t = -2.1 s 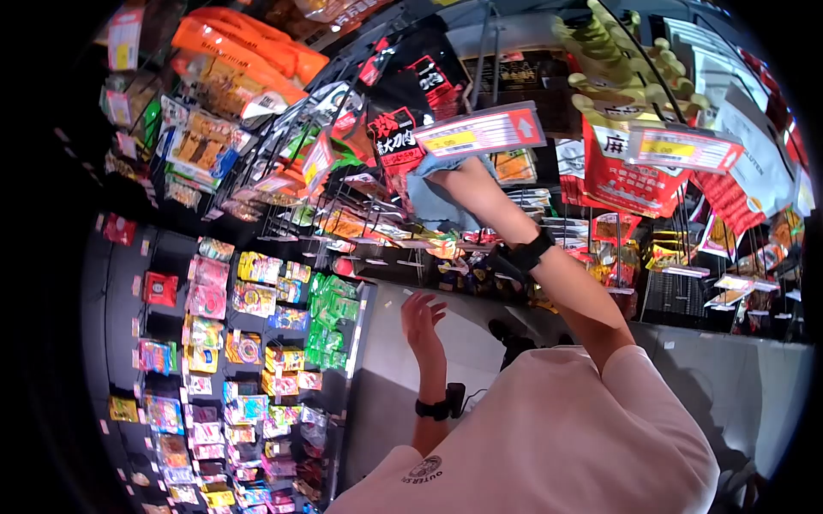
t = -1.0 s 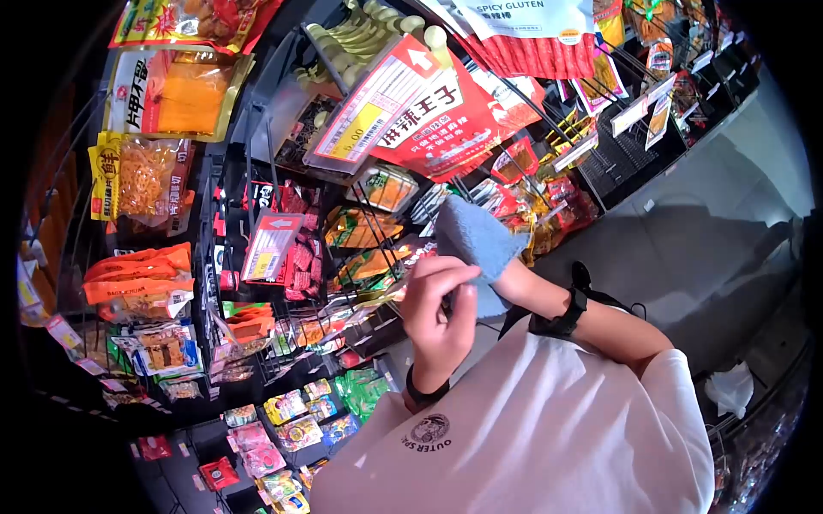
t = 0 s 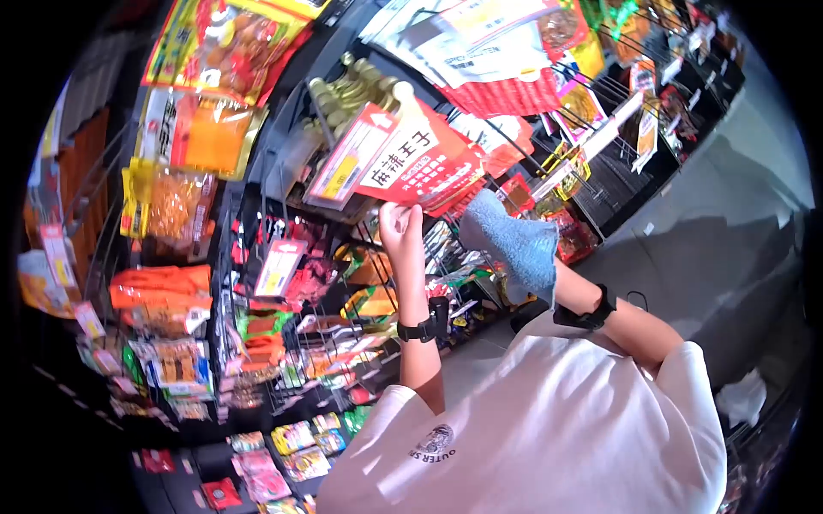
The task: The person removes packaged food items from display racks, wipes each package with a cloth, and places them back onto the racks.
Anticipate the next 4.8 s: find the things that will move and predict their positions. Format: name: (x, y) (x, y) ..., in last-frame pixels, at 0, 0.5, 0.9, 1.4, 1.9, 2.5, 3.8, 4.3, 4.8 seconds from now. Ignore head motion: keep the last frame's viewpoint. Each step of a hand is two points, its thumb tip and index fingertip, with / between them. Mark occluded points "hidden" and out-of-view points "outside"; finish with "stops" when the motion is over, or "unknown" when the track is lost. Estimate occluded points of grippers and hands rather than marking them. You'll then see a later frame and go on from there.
blue cleaning cloth: (514, 244) (538, 228) (552, 219) (622, 194) (513, 244) (523, 225) (514, 269) (510, 241) (513, 253)
red crown-topped snack packet: (411, 161) (422, 142) (412, 189) (491, 221) (451, 171) (440, 207) (446, 211) (432, 212) (423, 225)
left hand: (415, 205)/(406, 199) (448, 174)/(444, 161) (407, 228)/(401, 212) (487, 282)/(485, 274) (496, 256)/(489, 236) (483, 272)/(475, 258) (434, 240)/(433, 236) (427, 250)/(410, 240) (398, 253)/(350, 243)
right hand: (489, 241)/(481, 224) (513, 230)/(506, 203) (511, 224)/(514, 184) (575, 211)/(577, 169) (485, 294)/(474, 258) (495, 270)/(482, 241) (491, 273)/(482, 255) (495, 250)/(479, 238) (490, 263)/(478, 248)

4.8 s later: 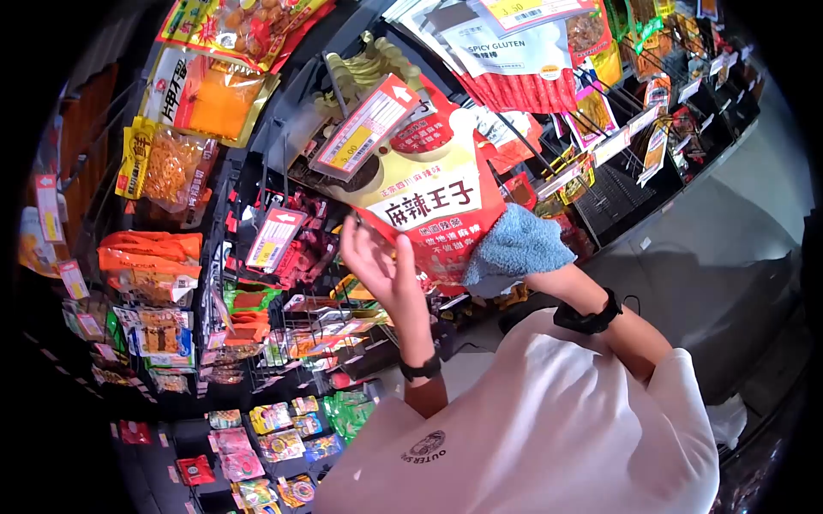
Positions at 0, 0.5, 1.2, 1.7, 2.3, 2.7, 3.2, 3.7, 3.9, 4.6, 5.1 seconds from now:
blue cleaning cloth: (517, 248) (525, 235) (508, 219) (505, 212) (479, 170) (483, 178) (540, 212) (594, 138) (627, 131) (717, 134) (696, 120)
red crown-topped snack packet: (431, 208) (445, 197) (428, 176) (429, 166) (409, 134) (410, 123) (413, 136) stops
white and red spicy gluten packet: (514, 58) (514, 58) (514, 58) (514, 58) (514, 58) (514, 58) (514, 58) (514, 58) (514, 58) (525, 67) (554, 55)
plastic price tag holder: (365, 126) (362, 131) (335, 106) (333, 109) (334, 106) (369, 129) (363, 132) stops
left hand: (402, 235)/(352, 220) (387, 201)/(350, 160) (390, 166)/(317, 132) (401, 160)/(324, 126) (411, 151)/(325, 122) (414, 203)/(373, 167) (496, 203)/(499, 178) (519, 165)/(484, 134) (490, 101)/(454, 100) (532, 93)/(512, 103) (575, 79)/(563, 79)
right hand: (493, 256)/(482, 239) (503, 246)/(492, 226) (487, 232)/(476, 214) (478, 219)/(473, 197) (465, 179)/(450, 161) (456, 179)/(453, 160) (519, 229)/(513, 176) (586, 160)/(570, 111) (629, 157)/(599, 116) (746, 173)/(727, 146) (690, 127)/(662, 99)

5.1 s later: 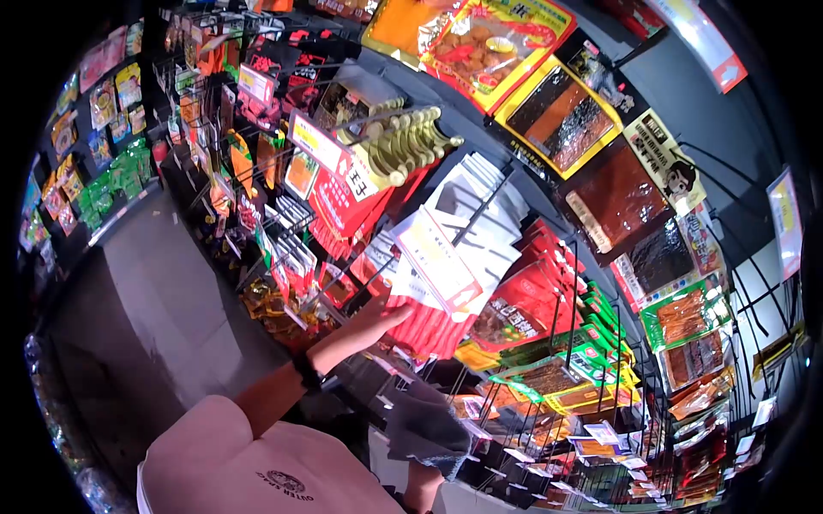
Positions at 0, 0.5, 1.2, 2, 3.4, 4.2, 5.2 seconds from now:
blue cleaning cloth: (427, 428) (468, 433) (441, 430) (428, 416) (388, 406) (408, 394) (434, 332)
white and red spicy gluten packet: (435, 293) (437, 335) (445, 370) (424, 383) (374, 341) (410, 322) (431, 254)
plastic price tag holder: (437, 260) (437, 260) (437, 260) (437, 260) (437, 260) (458, 249) (447, 250)
left hand: (413, 311)/(417, 303) (398, 345)/(410, 340) (384, 424)/(386, 415) (377, 436)/(390, 420) (329, 350)/(326, 323) (399, 259)/(438, 252) (375, 332)/(405, 315)
right hand: (416, 422)/(434, 395) (425, 449)/(444, 424) (410, 401)/(444, 365) (402, 397)/(406, 369) (382, 396)/(385, 385) (408, 380)/(414, 372) (428, 317)/(425, 312)

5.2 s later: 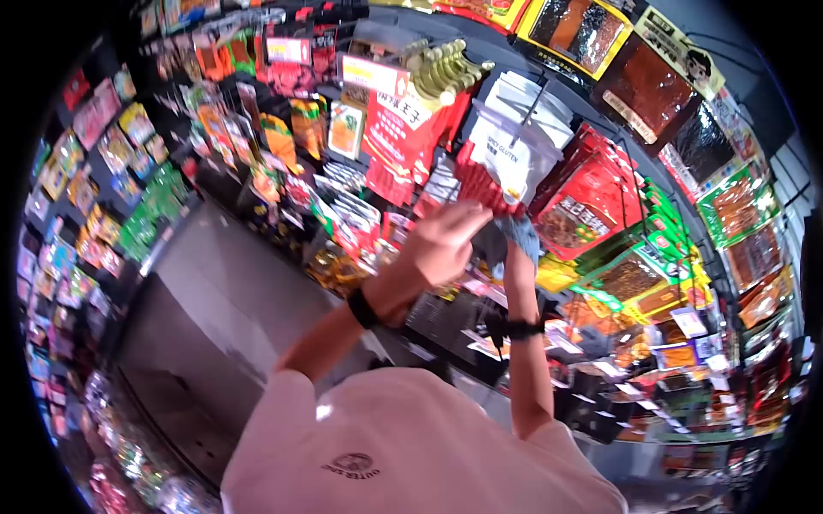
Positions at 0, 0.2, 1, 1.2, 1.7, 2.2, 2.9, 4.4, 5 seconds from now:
blue cleaning cloth: (514, 239) (493, 279) (543, 323) (566, 332) (609, 369) (616, 405) (618, 411) (599, 421) (613, 391)
green dried tofu snack packet: (637, 267) (637, 267) (637, 267) (637, 267) (637, 267) (639, 280) (643, 331) (617, 393) (606, 368)
left hand: (461, 237)/(487, 213) (463, 276)/(478, 255) (530, 366)/(533, 360) (577, 392)/(576, 384) (633, 291)/(628, 279) (621, 294)/(612, 272) (638, 332)/(636, 310) (603, 416)/(593, 390) (590, 396)/(582, 377)
right hand: (506, 225)/(502, 221) (483, 273)/(482, 258) (526, 309)/(534, 284) (534, 306)/(554, 279) (619, 355)/(610, 342) (617, 414)/(615, 399) (614, 421)/(617, 406) (596, 408)/(590, 404) (621, 384)/(613, 374)

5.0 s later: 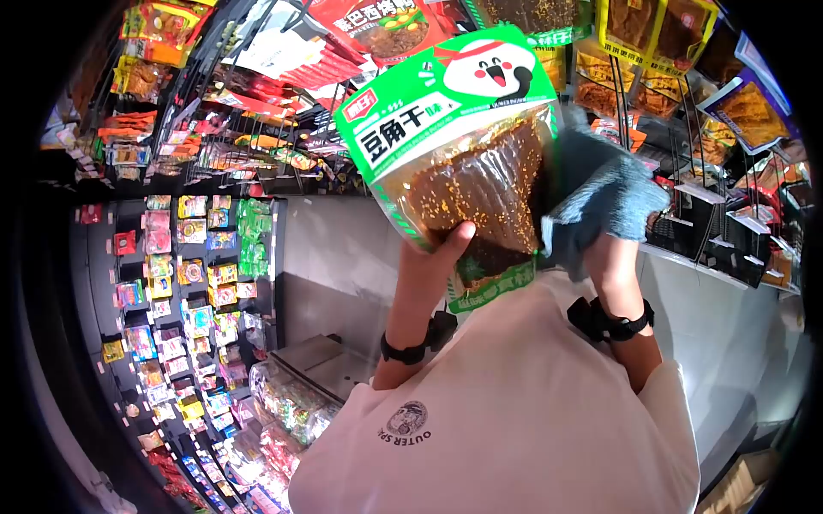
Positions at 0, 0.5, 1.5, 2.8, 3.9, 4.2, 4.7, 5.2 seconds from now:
blue cleaning cloth: (602, 199) (512, 190) (565, 168) (546, 206) (682, 146) (667, 153) (640, 119) (640, 120)
green dried tofu snack packet: (460, 167) (455, 116) (490, 139) (484, 198) (664, 42) (654, 110) (603, 105) (565, 45)
left hand: (471, 223)/(459, 193) (477, 242)/(471, 210) (446, 188)/(402, 150) (547, 237)/(532, 224) (443, 39)/outside (434, 11)/outside (474, 9)/outside (508, 34)/outside
right hand: (609, 182)/(592, 168) (468, 261)/(453, 204) (551, 174)/(542, 158) (529, 223)/(519, 204) (635, 133)/(654, 104) (627, 123)/(645, 93) (601, 96)/(623, 67) (600, 97)/(629, 70)

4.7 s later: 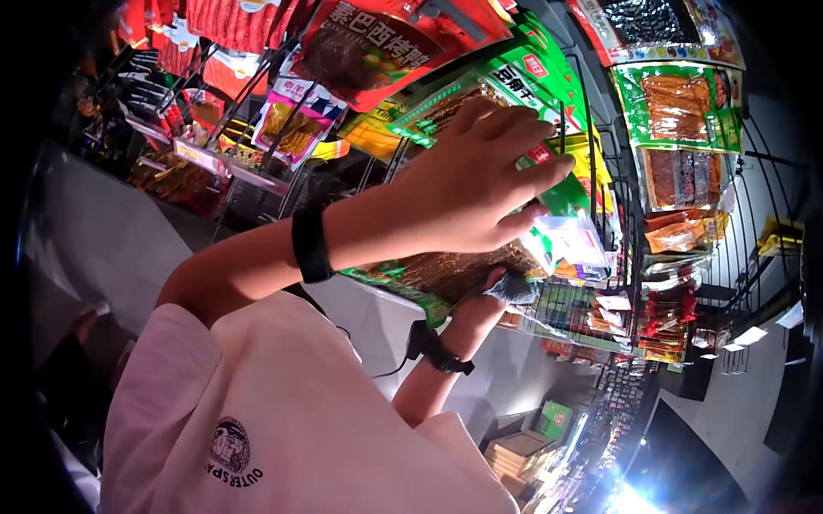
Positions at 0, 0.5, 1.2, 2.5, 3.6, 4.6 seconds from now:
blue cleaning cloth: (512, 288) (510, 286) (510, 261) (488, 361) (537, 313) (519, 352)
green dried tofu snack packet: (476, 251) (496, 220) (491, 170) (479, 119) stops
left hand: (520, 209)/(578, 165) (507, 227)/(568, 204) (472, 220)/(516, 186) (400, 376)/(392, 374) (542, 336)/(543, 333) (558, 289)/(555, 267)
right hand: (498, 265)/(515, 244) (495, 263)/(513, 243) (506, 235)/(504, 221) (501, 373)/(488, 358) (523, 322)/(518, 314) (533, 350)/(534, 340)

